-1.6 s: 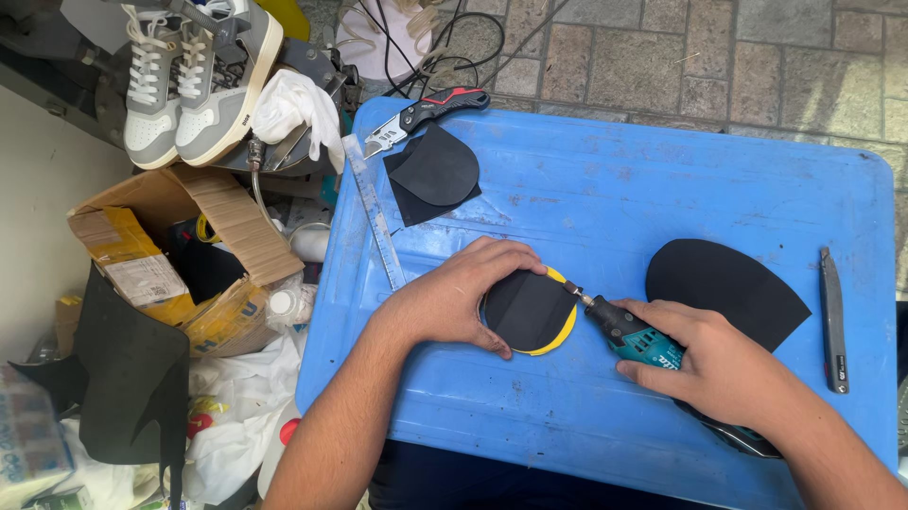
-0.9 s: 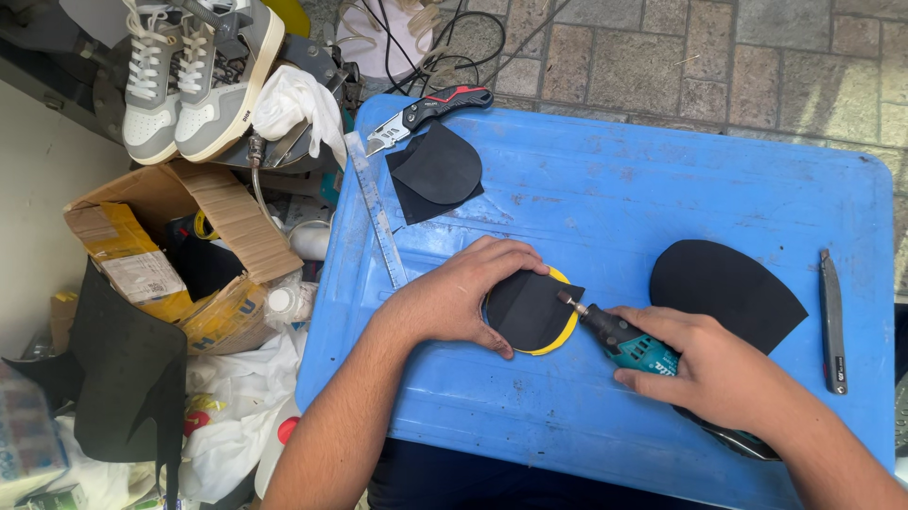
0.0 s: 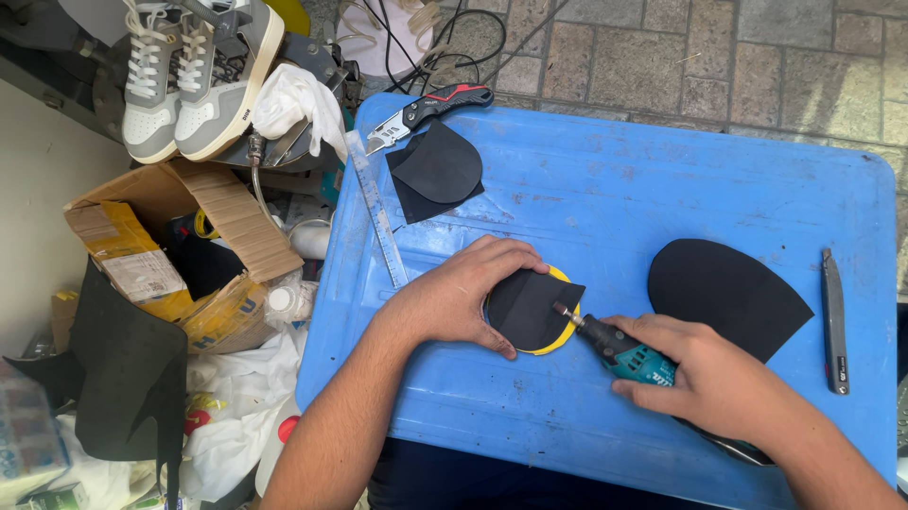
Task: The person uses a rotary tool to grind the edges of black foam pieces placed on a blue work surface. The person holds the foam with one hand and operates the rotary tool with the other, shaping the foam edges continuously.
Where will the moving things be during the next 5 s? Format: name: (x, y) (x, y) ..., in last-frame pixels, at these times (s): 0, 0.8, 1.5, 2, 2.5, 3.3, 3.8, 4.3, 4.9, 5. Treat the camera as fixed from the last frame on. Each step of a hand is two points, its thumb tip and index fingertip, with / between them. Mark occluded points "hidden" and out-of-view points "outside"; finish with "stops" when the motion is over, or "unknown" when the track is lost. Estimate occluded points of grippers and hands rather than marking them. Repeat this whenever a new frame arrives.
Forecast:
teal and black rotary tool: (641, 364) (630, 381) (632, 386) (637, 359) (632, 367) (633, 367) (643, 360) (645, 350) (641, 354) (638, 358)
black heel-shaped foam piece: (532, 309) (534, 307) (533, 306) (536, 286) (536, 285) (538, 286) (537, 287) (536, 307) stops
yellow tape roll: (570, 327) (574, 318) (573, 318) (577, 293) (576, 293) (578, 295) (579, 293) (575, 324) stops
left hand: (505, 363)/(544, 271) (508, 362)/(542, 267) (513, 362)/(541, 266) (519, 343)/(546, 245) (520, 343)/(546, 246) (519, 345)/(547, 246) (519, 346)/(549, 246) (508, 361)/(547, 263) stops
right hand: (603, 392)/(591, 325) (606, 410)/(586, 342) (604, 415)/(586, 345) (603, 384)/(595, 315) (605, 397)/(584, 332) (600, 396)/(588, 325) (607, 387)/(596, 317) (606, 371)/(608, 309) (604, 379)/(597, 314) (604, 382)/(593, 316)

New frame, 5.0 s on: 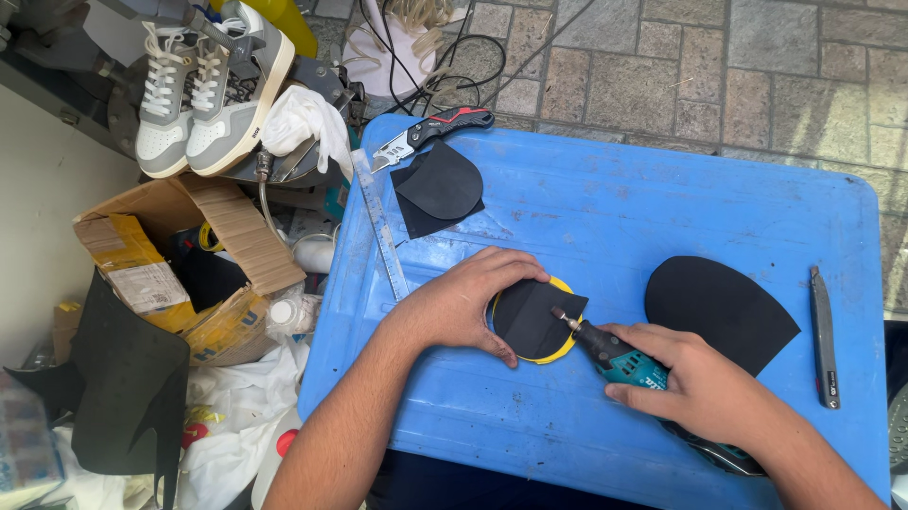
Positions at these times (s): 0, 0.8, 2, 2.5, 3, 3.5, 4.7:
teal and black rotary tool: (636, 370) (648, 355) (630, 383) (628, 381) (635, 373) (631, 393) (625, 400)
yellow tape roll: (570, 341) (575, 335) (578, 325) stops
right hand: (602, 394)/(591, 329) (613, 380)/(606, 314) (602, 413)/(590, 342) (600, 409)/(589, 341) (607, 400)/(592, 334) (608, 423)/(583, 349) (603, 428)/(588, 360)

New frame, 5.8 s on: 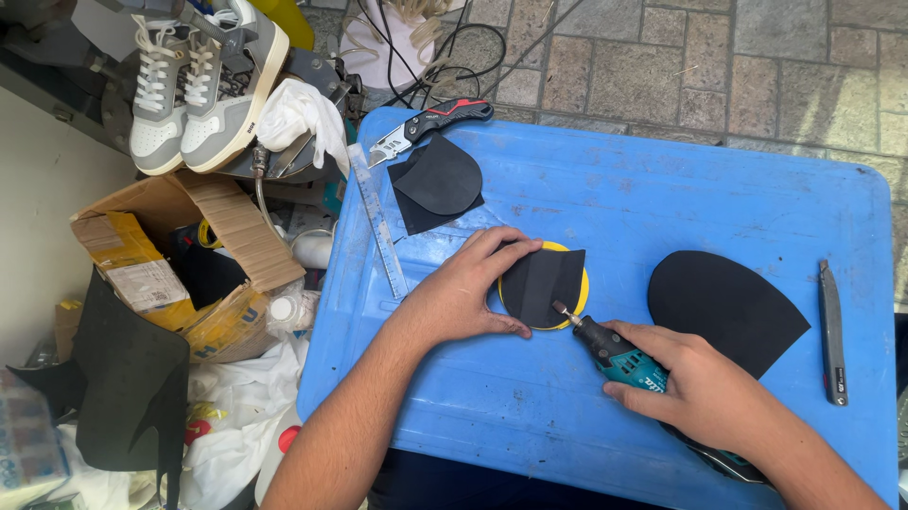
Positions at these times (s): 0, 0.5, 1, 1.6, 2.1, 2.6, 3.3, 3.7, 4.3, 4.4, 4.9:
teal and black rotary tool: (634, 370) (631, 384) (635, 373) (666, 357) (651, 380) (678, 361) (695, 357) (687, 361) (646, 363) (637, 361) (626, 354)
black heel-shaped foam piece: (542, 288) (544, 287) (542, 288) (540, 307) (539, 308) (546, 302) (537, 290) (526, 294) (529, 301) stops
yellow tape roll: (585, 290) (585, 290) (584, 292) (579, 317) (579, 317) (576, 290) (570, 277) (568, 284) (565, 274) stops
left hand: (525, 346)/(541, 246) (524, 346)/(543, 247) (523, 346)/(544, 247) (516, 368)/(552, 265) (512, 368)/(552, 267) (551, 365)/(545, 239) (535, 346)/(530, 234) (516, 341)/(542, 245) (524, 264)/(531, 255) (519, 261)/(529, 263) (526, 267)/(532, 264)
right hand: (600, 394)/(597, 324) (607, 414)/(593, 347) (604, 402)/(596, 326) (628, 378)/(637, 312) (625, 407)/(613, 336) (639, 382)/(647, 313) (660, 375)/(671, 308) (654, 377)/(664, 311) (617, 382)/(614, 304) (606, 381)/(603, 300) (592, 372)/(593, 291)

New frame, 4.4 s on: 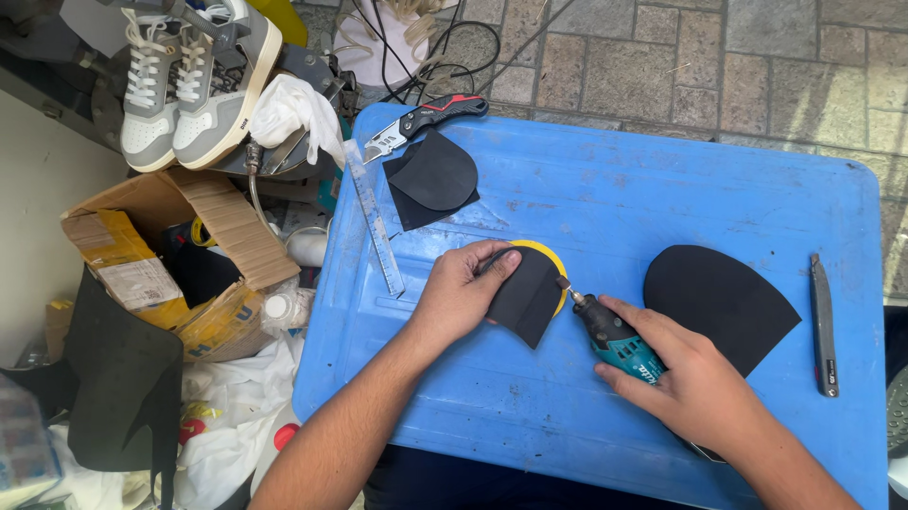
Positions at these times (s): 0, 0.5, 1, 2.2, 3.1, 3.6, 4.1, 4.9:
teal and black rotary tool: (631, 356) (621, 349) (612, 356) (614, 358) (610, 357) (602, 373) (595, 390) (613, 360)
right hand: (601, 376)/(598, 295) (587, 367)/(588, 286) (582, 375)/(578, 292) (586, 375)/(579, 292) (580, 375)/(577, 294) (575, 392)/(568, 310) (573, 410)/(558, 327) (582, 381)/(576, 300)

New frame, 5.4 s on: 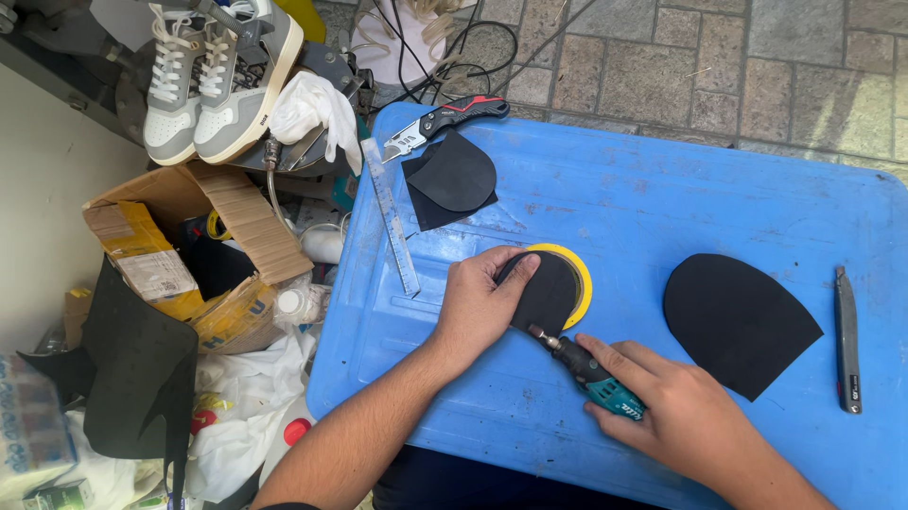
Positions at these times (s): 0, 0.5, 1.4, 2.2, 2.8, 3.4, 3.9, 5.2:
teal and black rotary tool: (614, 395) (665, 376) (645, 380) (636, 394) (637, 388) (632, 375) stops
left hand: (535, 260)/(536, 257) (520, 286)/(534, 243) (538, 262)/(528, 275) stops
right hand: (586, 411)/(574, 329) (631, 400)/(627, 315) (616, 403)/(611, 322) (607, 414)/(594, 337) (611, 409)/(599, 334) (607, 397)/(601, 319) (601, 398)/(593, 321) (597, 393)/(592, 321)

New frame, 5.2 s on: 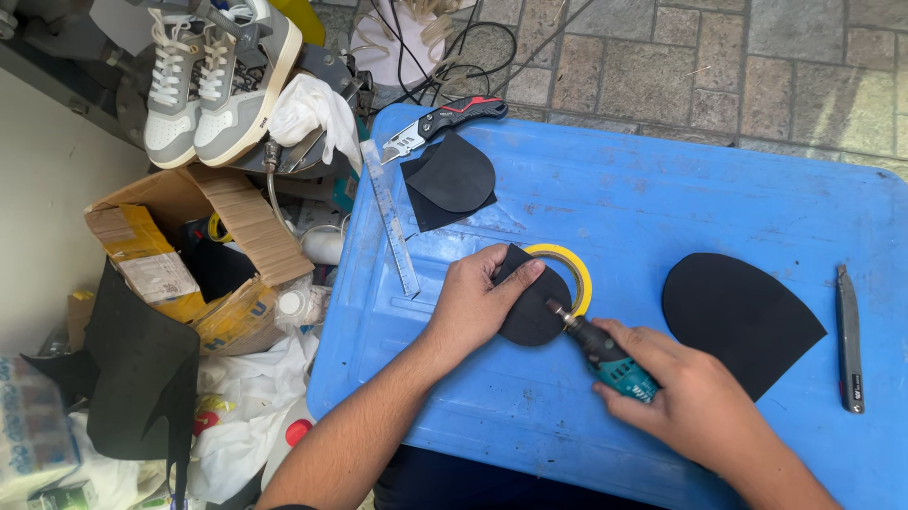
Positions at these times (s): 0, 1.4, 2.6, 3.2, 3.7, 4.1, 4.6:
teal and black rotary tool: (624, 375) (639, 378) (668, 385) (650, 377) (635, 391) (644, 372) (637, 383)
left hand: (537, 266)/(532, 277) (535, 264)/(528, 275) (543, 302)/(534, 250) (550, 286)/(555, 258) stops
right hand: (597, 394)/(591, 322) (610, 398)/(607, 319) (643, 410)/(629, 329) (620, 399)/(611, 316) (608, 412)/(590, 337) (618, 393)/(608, 317) (612, 407)/(597, 326)

